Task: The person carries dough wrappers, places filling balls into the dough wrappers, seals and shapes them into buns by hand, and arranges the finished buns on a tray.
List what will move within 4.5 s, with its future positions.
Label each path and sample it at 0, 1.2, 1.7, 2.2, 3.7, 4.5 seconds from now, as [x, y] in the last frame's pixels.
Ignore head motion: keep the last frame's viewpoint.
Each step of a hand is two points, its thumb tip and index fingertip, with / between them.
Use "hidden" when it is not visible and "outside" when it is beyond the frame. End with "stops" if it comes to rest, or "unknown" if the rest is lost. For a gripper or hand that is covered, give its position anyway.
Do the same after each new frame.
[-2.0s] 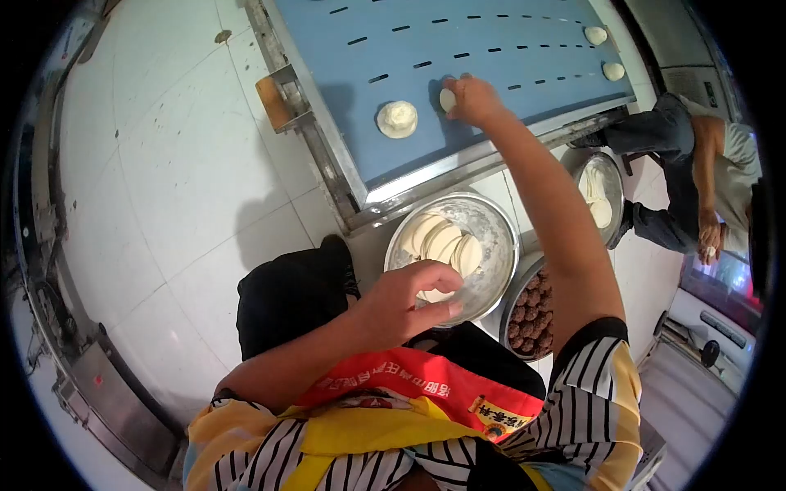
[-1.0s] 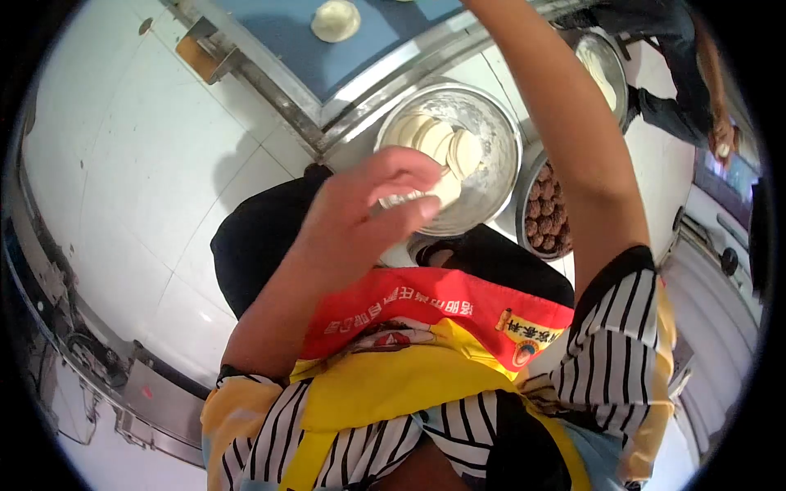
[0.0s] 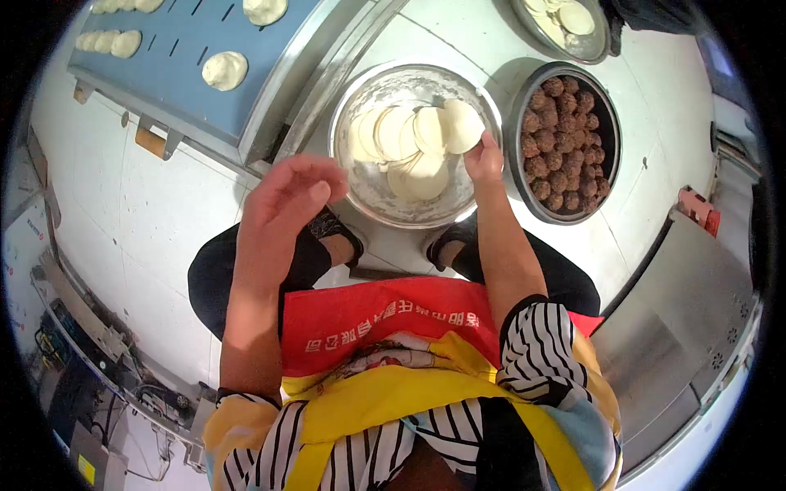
white dough wrapper: [461, 126] [456, 168] [511, 183] [414, 319] [406, 347] [397, 330]
brown filling ball: hidden [580, 166] [571, 184] [414, 276] [413, 322] [403, 307]
left hand: [319, 186]/[333, 164] [415, 132]/[457, 135] [459, 133]/[512, 141] [419, 293]/[436, 240] [406, 336]/[414, 283] [394, 304]/[400, 263]
right hand: [484, 130]/[477, 121] [571, 166]/[580, 159] [568, 203]/[578, 166] [473, 282]/[492, 235] [429, 320]/[436, 313] [424, 299]/[436, 290]

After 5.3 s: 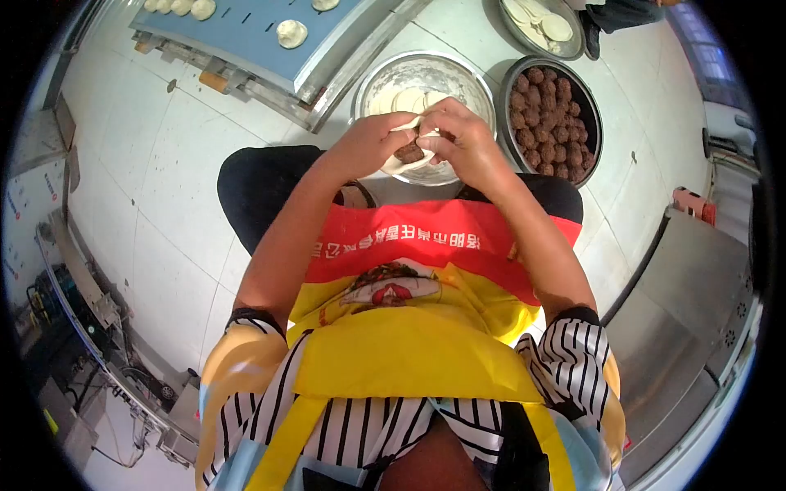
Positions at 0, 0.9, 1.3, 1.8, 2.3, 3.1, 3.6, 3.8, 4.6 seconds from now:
brown filling ball: [409, 149] [410, 143] [417, 127] [416, 123] [407, 134] hidden hidden hidden hidden
left hand: [412, 135]/[415, 118] [414, 132]/[418, 119] [413, 120]/[412, 103] [412, 123]/[420, 109] [375, 108]/[415, 113] [395, 95]/[418, 114] [402, 97]/[419, 128] [401, 94]/[416, 134] [408, 99]/[428, 114]
right hand: [424, 138]/[424, 133] [420, 141]/[425, 134] [427, 131]/[437, 122] [422, 138]/[431, 126] [417, 144]/[422, 137] [407, 150]/[413, 140] [400, 161]/[408, 145] [396, 166]/[398, 140] [390, 144]/[408, 113]

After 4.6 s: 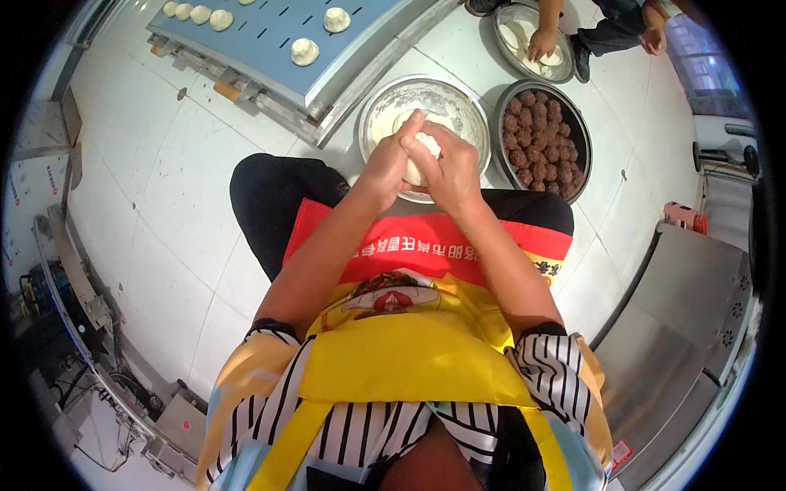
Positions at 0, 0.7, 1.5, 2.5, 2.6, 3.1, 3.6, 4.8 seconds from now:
white dough wrapper: [420, 157] [429, 155] [422, 157] [424, 160] [424, 152] [421, 152] [415, 159] [402, 128]
left hand: [415, 111]/[431, 127] [404, 104]/[437, 118] [403, 114]/[432, 125] [409, 123]/[429, 129] [403, 119]/[423, 124] [397, 122]/[422, 122] [394, 120]/[422, 125] [381, 109]/[409, 98]
right hand: [399, 149]/[414, 125] [407, 148]/[412, 125] [402, 149]/[400, 122] [404, 149]/[401, 135] [401, 142]/[402, 126] [401, 145]/[399, 131] [397, 146]/[396, 132] [416, 115]/[428, 105]

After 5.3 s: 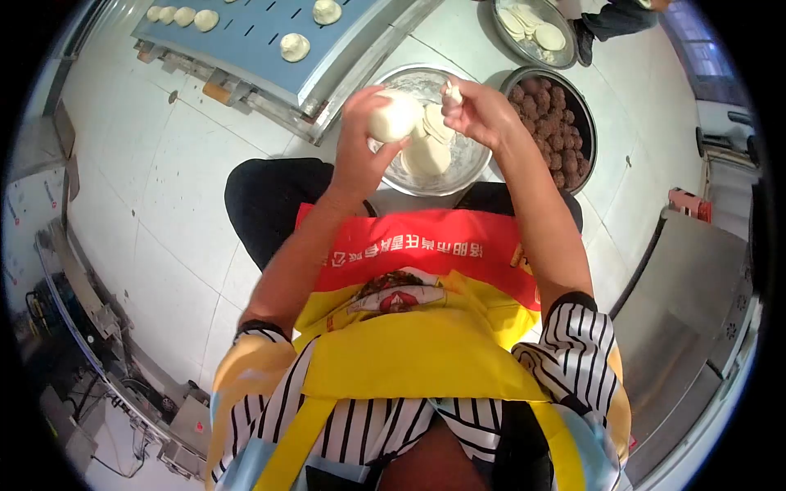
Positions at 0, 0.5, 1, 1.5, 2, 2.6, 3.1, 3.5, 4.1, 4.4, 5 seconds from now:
white dough wrapper: [393, 115] [422, 130] [426, 131] [421, 129] [419, 132] [416, 136] [417, 145] [411, 158] [400, 152] [395, 151] outside
left hand: [402, 136]/[395, 101] [372, 99]/[435, 122] [397, 99]/[436, 111] [371, 92]/[427, 110] [373, 92]/[426, 120] [379, 97]/[428, 113] [382, 98]/[432, 116] [379, 109]/[431, 122] [352, 111]/[408, 116] [354, 99]/[405, 108] [318, 49]/[336, 50]
right hand: [451, 83]/[443, 89] [408, 169]/[417, 110] [402, 163]/[417, 112] [395, 150]/[410, 110] [391, 155]/[407, 109] [383, 158]/[407, 110] [383, 168]/[400, 115] [377, 180]/[389, 118] [380, 185]/[382, 116] [400, 180]/[381, 126] outside

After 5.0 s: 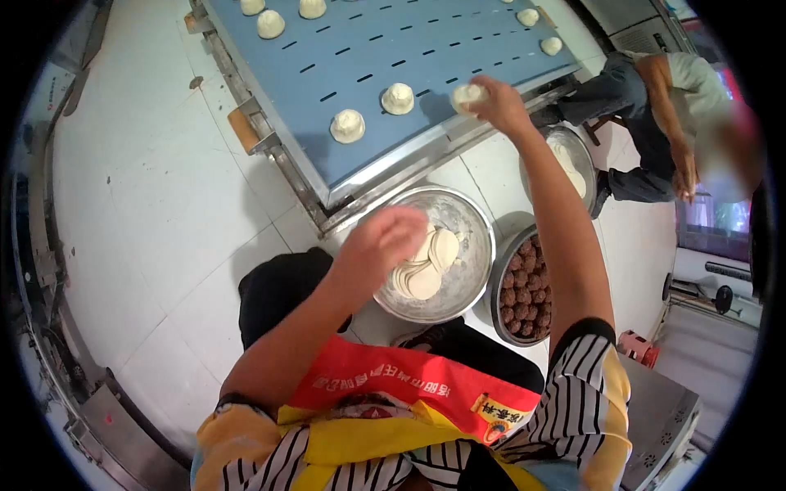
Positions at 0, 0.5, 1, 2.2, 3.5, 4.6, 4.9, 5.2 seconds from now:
white dough wrapper: [469, 98] [441, 79] [439, 81] hidden hidden [444, 82] stops
white dough wrapper: [446, 248] [446, 248] [446, 248] [446, 248] [467, 254] [528, 280] [483, 287] [483, 286]
left hand: [412, 223]/[423, 218] [403, 216]/[411, 200] [409, 205]/[417, 196] [405, 204]/[415, 200] [434, 236]/[433, 229] [460, 249]/[465, 258] [468, 249]/[493, 260] [475, 256]/[491, 263]
right hand: [467, 108]/[472, 87] [442, 88]/[434, 67] [447, 89]/[432, 76] [481, 92]/[499, 67] [477, 264]/[473, 256] [522, 302]/[523, 288] [562, 308]/[571, 299] [538, 323]/[555, 310]

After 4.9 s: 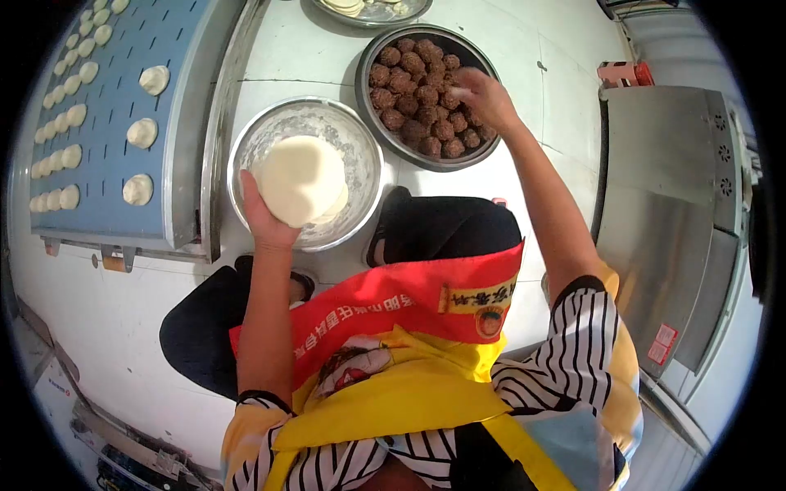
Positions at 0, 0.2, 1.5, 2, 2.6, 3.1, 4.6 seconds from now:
white dough wrapper: [301, 179] [313, 169] [237, 344] [244, 356] [243, 356] [253, 341] [240, 324]
brown filling ball: hidden [480, 115] [253, 289] [262, 291] [262, 285] [270, 285] [258, 274]
left hand: [242, 173]/[284, 147] [266, 164]/[297, 146] [254, 303]/[255, 257] [265, 298]/[258, 254] [258, 289]/[246, 254] [270, 283]/[250, 250] [235, 261]/[235, 234]
right hand: [453, 97]/[459, 78] [474, 128]/[480, 101] [276, 228]/[282, 230] [265, 258]/[271, 253] [268, 271]/[270, 261] [278, 280]/[275, 265] [273, 282]/[278, 268]

